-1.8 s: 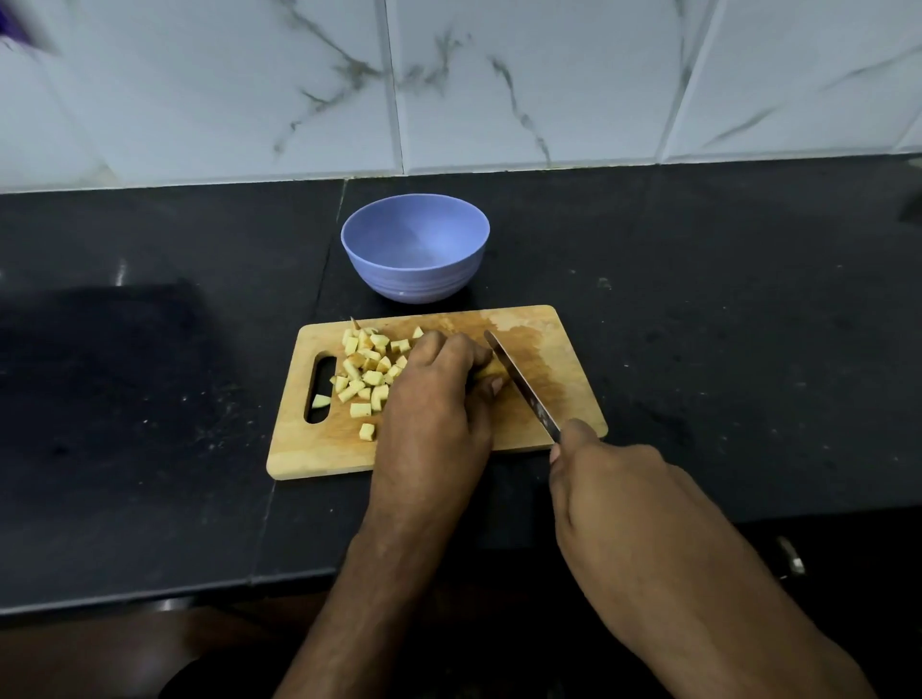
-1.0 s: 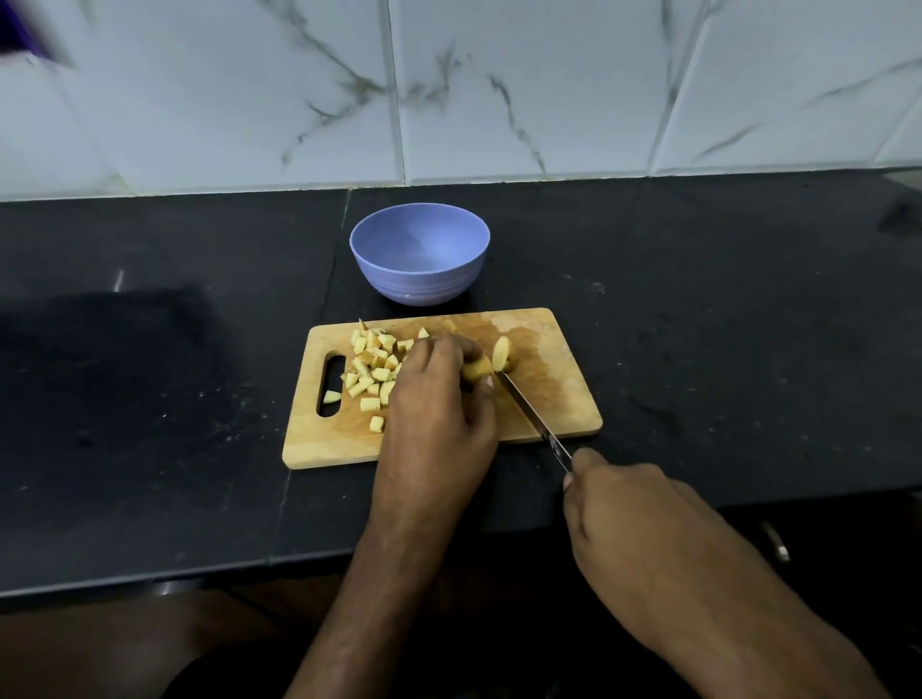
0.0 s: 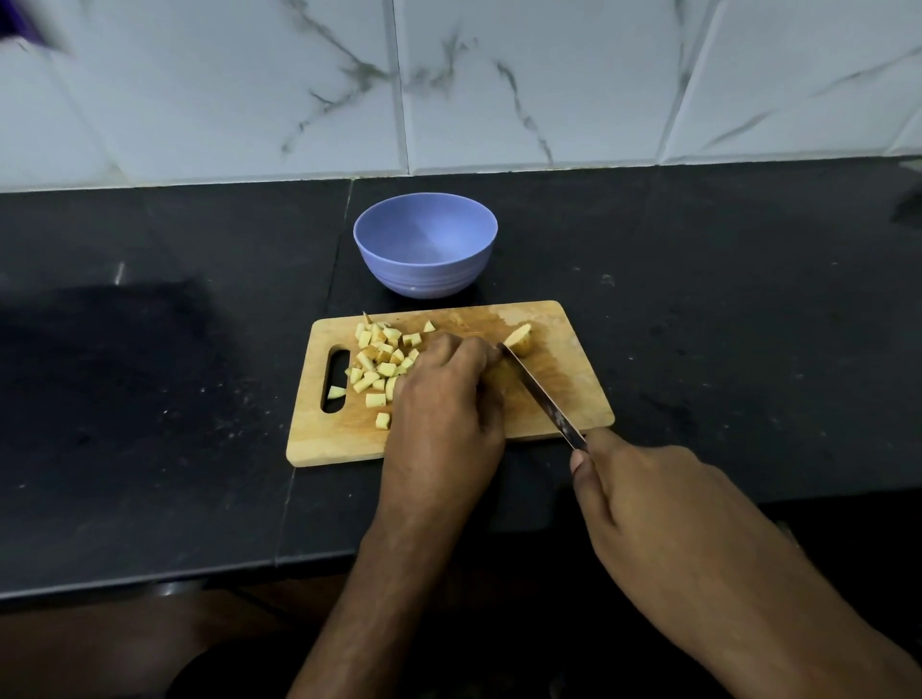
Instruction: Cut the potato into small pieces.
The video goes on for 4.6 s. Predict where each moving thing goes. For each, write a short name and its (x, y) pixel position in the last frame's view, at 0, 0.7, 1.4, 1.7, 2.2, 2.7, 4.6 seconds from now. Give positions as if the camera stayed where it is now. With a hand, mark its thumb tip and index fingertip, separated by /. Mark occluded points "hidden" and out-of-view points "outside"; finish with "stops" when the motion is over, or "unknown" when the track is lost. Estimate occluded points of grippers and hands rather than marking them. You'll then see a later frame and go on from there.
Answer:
kitchen knife: (549, 405) (550, 420) (545, 409) (541, 412) (538, 405) (545, 408) (545, 434)
left hand: (504, 381)/(510, 349) (508, 383)/(501, 360) (525, 405)/(523, 330) (527, 410)/(528, 323) (510, 394)/(509, 362) (495, 387)/(497, 360) (499, 388)/(496, 367)
right hand: (570, 433)/(568, 462) (572, 462)/(575, 483) (561, 439)/(558, 434) (562, 448)/(558, 436) (554, 435)/(555, 463) (569, 434)/(570, 463) (574, 458)/(605, 504)

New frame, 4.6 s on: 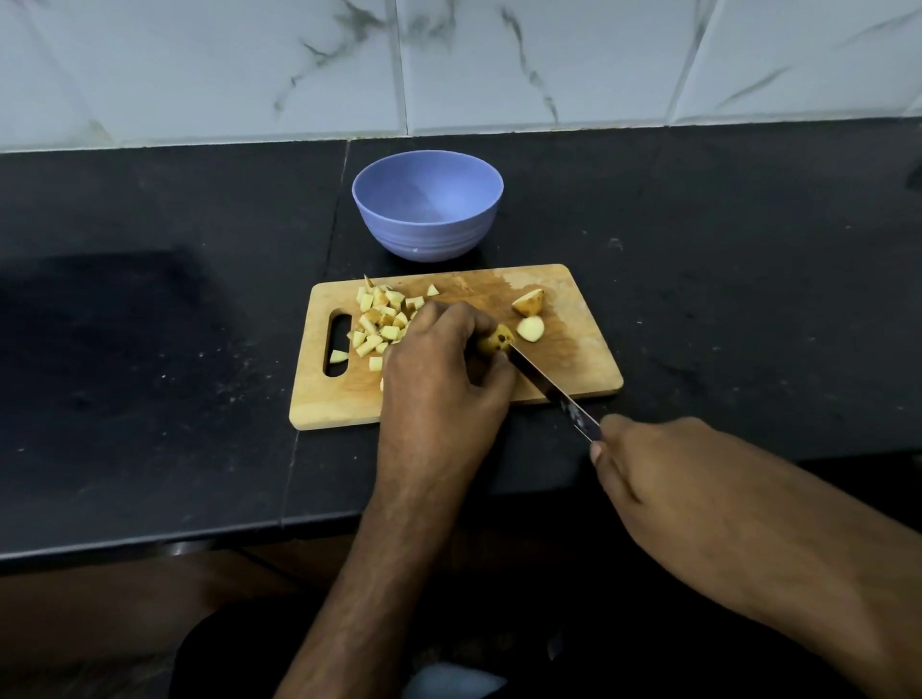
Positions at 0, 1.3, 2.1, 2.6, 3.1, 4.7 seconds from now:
kitchen knife: (556, 395) (532, 386) (561, 384) (523, 382) (528, 404) (525, 386)
left hand: (506, 351)/(504, 329) (497, 351)/(485, 335) (500, 354)/(485, 349) (484, 352)/(483, 340) (480, 355)/(481, 342) (464, 352)/(476, 343)
right hand: (585, 419)/(618, 464) (558, 418)/(591, 456) (591, 421)/(611, 473) (555, 423)/(578, 457) (558, 439)/(586, 462) (555, 414)/(581, 446)

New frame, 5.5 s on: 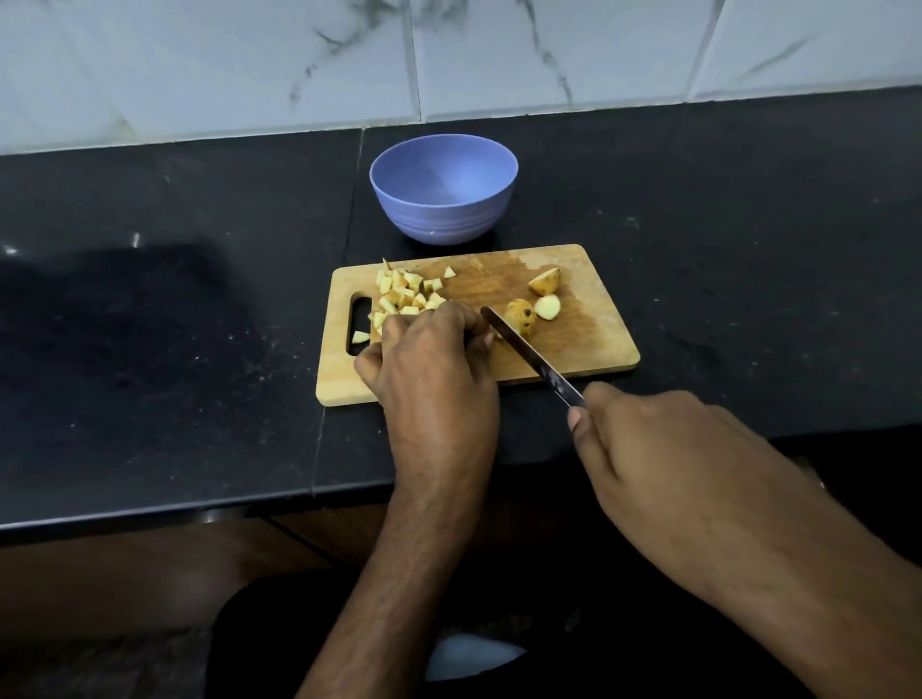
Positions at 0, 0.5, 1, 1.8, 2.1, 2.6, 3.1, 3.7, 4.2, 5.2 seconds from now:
kitchen knife: (537, 362) (529, 369) (546, 387) (529, 383) (551, 400) (567, 391) (551, 370) (528, 406) (569, 370) (554, 372)
left hand: (477, 329)/(484, 324) (471, 328)/(483, 321) (475, 320)/(477, 315) (468, 339)/(475, 323) (450, 337)/(453, 320) (503, 331)/(490, 313) (452, 341)/(450, 337) (434, 359)/(437, 350) (501, 347)/(478, 312) (496, 333)/(491, 326)
right hand: (566, 395)/(602, 441) (562, 406)/(595, 434) (571, 410)/(602, 452) (549, 408)/(576, 453) (579, 429)/(621, 466) (592, 413)/(638, 468) (570, 396)/(611, 449) (556, 422)/(578, 466) (592, 394)/(632, 449) (575, 392)/(604, 433)

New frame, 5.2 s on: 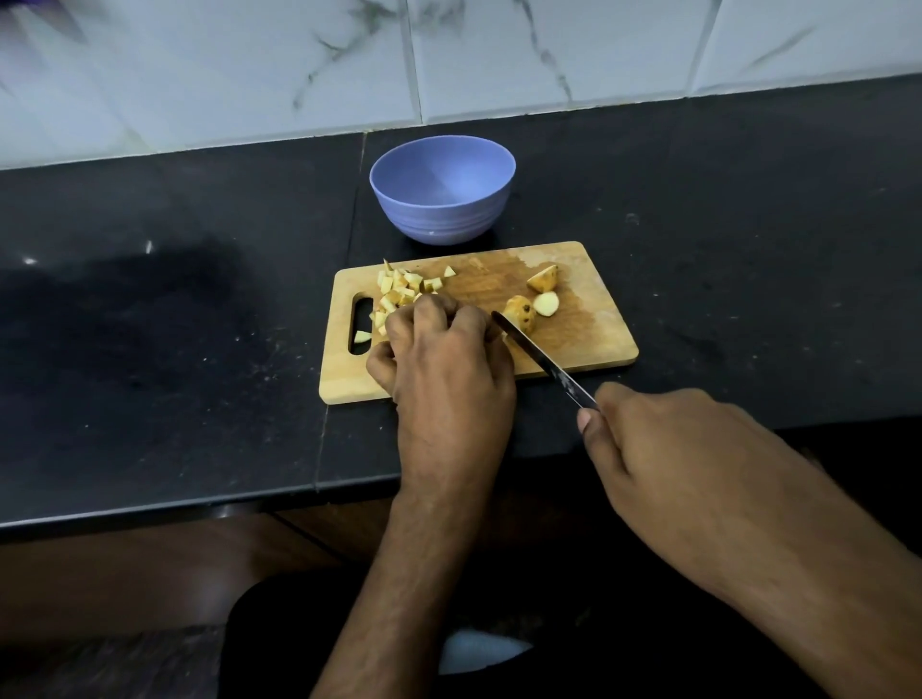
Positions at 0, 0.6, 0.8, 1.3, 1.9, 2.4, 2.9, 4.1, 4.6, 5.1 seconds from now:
kitchen knife: (549, 366) (559, 386) (561, 387) (571, 363) (578, 378) (585, 377) (568, 374) (558, 350) (559, 359) (551, 364)
left hand: (494, 331)/(489, 323) (475, 329)/(480, 322) (468, 327)/(483, 309) (489, 327)/(487, 314) (494, 315)/(498, 288) (522, 325)/(512, 280) (509, 327)/(499, 294) (497, 316)/(499, 303) (506, 331)/(495, 301) (511, 337)/(498, 314)
right hand: (570, 385)/(599, 425) (590, 405)/(624, 448) (584, 411)/(628, 461) (591, 383)/(635, 437) (608, 397)/(651, 444) (609, 398)/(652, 444) (595, 394)/(627, 432) (581, 368)/(602, 399) (577, 378)/(601, 420) (574, 385)/(601, 431)

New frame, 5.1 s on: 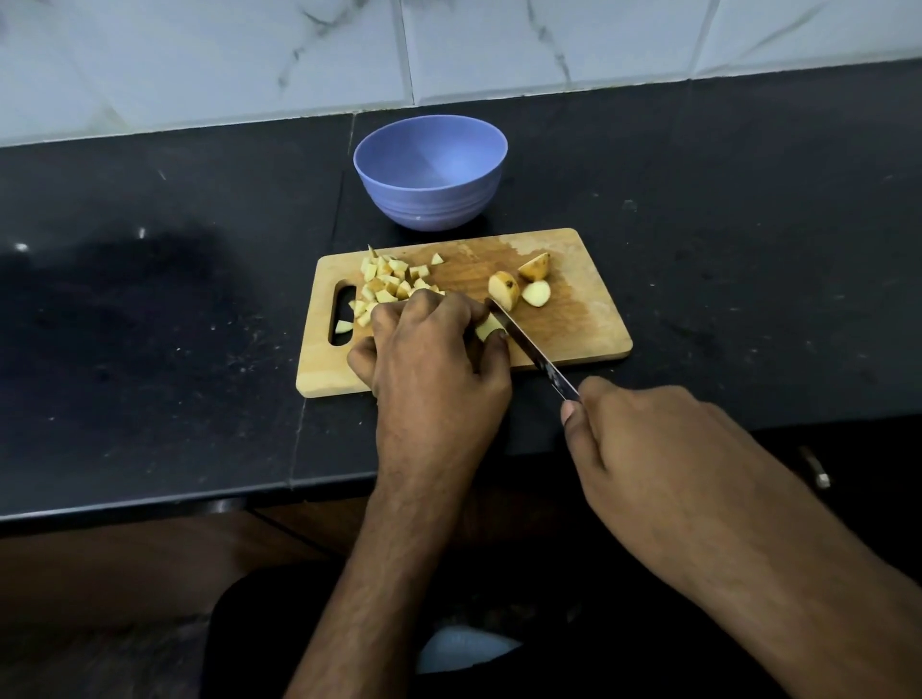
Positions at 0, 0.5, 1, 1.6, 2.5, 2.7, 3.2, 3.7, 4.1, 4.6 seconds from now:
kitchen knife: (539, 357) (541, 350) (570, 385) (524, 363) (533, 394) (535, 385) (507, 361) (503, 366) (507, 383) (536, 354)
thick potato slice: (490, 326) (493, 326) (487, 331) (490, 332) (471, 332) (468, 332) (459, 331) (457, 333) (440, 331) hidden
left hand: (499, 328)/(486, 304) (499, 326)/(495, 307) (505, 329)/(482, 309) (492, 338)/(486, 317) (476, 335)/(464, 304) (484, 331)/(464, 299) (468, 336)/(453, 297) (461, 335)/(446, 302) (453, 335)/(445, 293) (471, 324)/(464, 313)
right hand: (563, 380)/(591, 428) (573, 394)/(605, 427) (594, 413)/(641, 463) (539, 392)/(562, 431) (558, 417)/(583, 460) (559, 411)/(577, 446) (526, 390)/(548, 426) (536, 407)/(559, 443) (545, 423)/(571, 464) (555, 382)/(577, 424)

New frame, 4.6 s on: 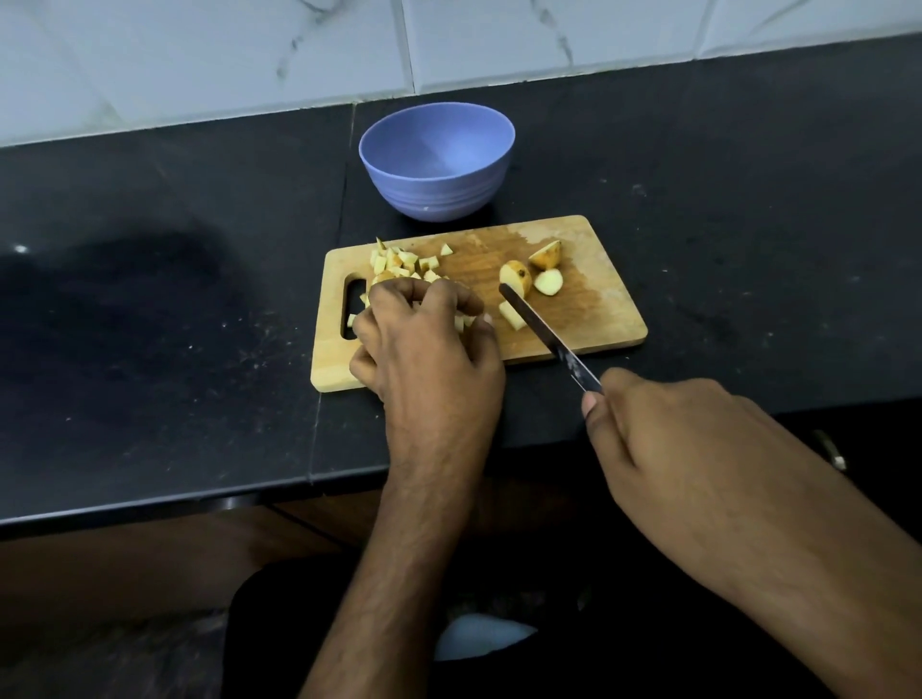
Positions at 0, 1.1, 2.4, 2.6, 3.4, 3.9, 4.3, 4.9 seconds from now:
kitchen knife: (555, 343) (562, 351) (578, 342) (580, 339) (576, 346) (568, 357) (559, 355) (558, 375)
left hand: (484, 315)/(477, 304) (525, 330)/(505, 321) (479, 317)/(460, 295) (501, 312)/(467, 277) (516, 316)/(510, 299) (504, 308)/(494, 313) (481, 324)/(497, 309) (465, 325)/(472, 303)
right hand: (575, 371)/(597, 412) (580, 379)/(608, 424) (601, 367)/(636, 417) (603, 364)/(626, 409) (597, 371)/(619, 412) (584, 383)/(614, 429) (585, 391)/(607, 435) (589, 396)/(600, 425)

